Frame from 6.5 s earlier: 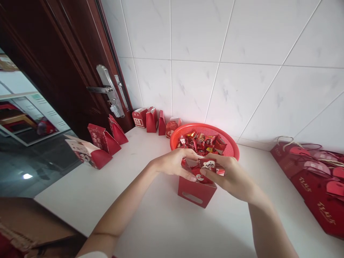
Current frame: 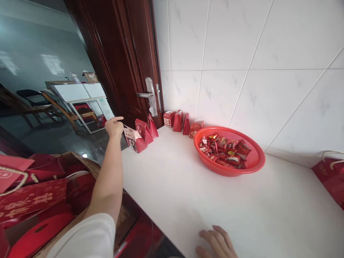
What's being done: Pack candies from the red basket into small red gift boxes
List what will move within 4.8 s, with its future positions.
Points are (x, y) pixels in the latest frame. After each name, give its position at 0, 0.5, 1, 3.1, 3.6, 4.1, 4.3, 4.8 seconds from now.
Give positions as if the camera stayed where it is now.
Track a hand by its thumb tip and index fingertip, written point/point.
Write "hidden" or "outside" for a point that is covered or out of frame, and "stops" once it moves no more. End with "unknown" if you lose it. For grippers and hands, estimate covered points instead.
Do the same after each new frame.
gift box with cartoon wedding couple: (134, 140) (146, 140) (161, 140) (218, 183) stops
red candy packet with gold lettering: hidden hidden hidden (232, 158) (233, 159) (238, 141) (244, 136) (274, 127)

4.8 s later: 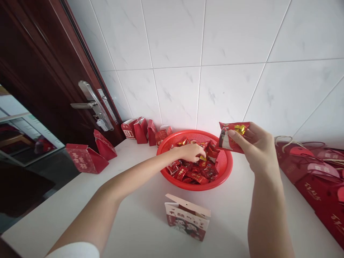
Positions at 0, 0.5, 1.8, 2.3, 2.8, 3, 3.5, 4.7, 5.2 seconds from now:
red candy packet with gold lettering: (233, 136) (235, 135) (219, 143) (224, 136) (232, 133) (231, 133) (232, 133) (226, 133) (231, 133)
small red wrapped candy: hidden hidden (204, 138) (210, 135) (222, 135) (221, 136) (221, 135) (217, 136) (220, 136)
left hand: (197, 158)/(203, 161) (201, 164)/(201, 166) (202, 135)/(206, 134) (220, 140)/(214, 132) (215, 171)/(216, 168) (209, 179)/(210, 170) (199, 158)/(207, 157) (207, 173)/(208, 168) (209, 163)/(206, 164)
right hand: (226, 130)/(230, 130) (228, 129)/(233, 130) (212, 135)/(221, 142) (216, 132)/(218, 132) (222, 131)/(226, 130) (221, 131)/(225, 130) (222, 132)/(227, 129) (217, 133)/(223, 129) (221, 133)/(225, 128)

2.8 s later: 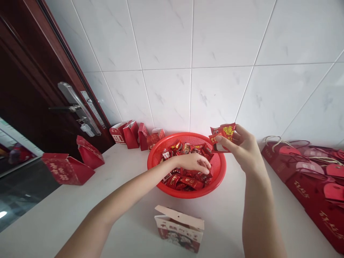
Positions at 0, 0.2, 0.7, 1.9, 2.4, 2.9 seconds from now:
red candy packet with dark lettering: hidden hidden hidden hidden (208, 163) (204, 154)
left hand: (210, 175)/(211, 171) (204, 183)/(205, 174) (194, 162)/(201, 160) (202, 177)/(203, 171) (204, 167)/(201, 167) (196, 147)/(190, 150)

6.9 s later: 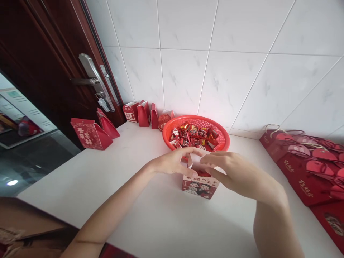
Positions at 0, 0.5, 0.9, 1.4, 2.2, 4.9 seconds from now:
gift box with cartoon wedding couple: (200, 183) (201, 177) (199, 170) (208, 160) (208, 159) hidden
red floral gift box with gold characters: (90, 134) (90, 134) (90, 134) (90, 134) (90, 134) (92, 142)
left hand: (198, 178)/(206, 158) (198, 168)/(201, 157) (195, 149)/(193, 137) (202, 135)/(197, 135) (201, 140)/(200, 134) (110, 120)/(111, 116)
right hand: (209, 165)/(200, 170) (217, 158)/(212, 150) (214, 155)/(207, 146) (225, 133)/(216, 136) (219, 137)/(219, 143) (202, 211)/(203, 220)

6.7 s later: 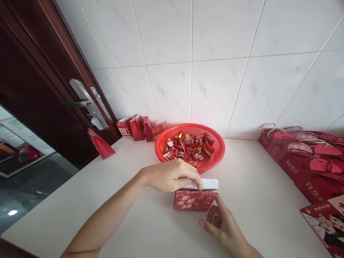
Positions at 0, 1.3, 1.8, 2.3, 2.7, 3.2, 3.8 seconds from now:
red floral gift box with gold characters: (196, 197) (185, 189) stops
red and white patterned candy packet: hidden hidden (182, 138) (190, 132) (190, 132) (194, 135) (197, 135)
left hand: (193, 181)/(200, 195) (172, 148)/(176, 146) (181, 136)/(182, 132) (187, 133)/(184, 130) (186, 134)/(183, 131) (189, 137)/(185, 135) (191, 140)/(190, 134)

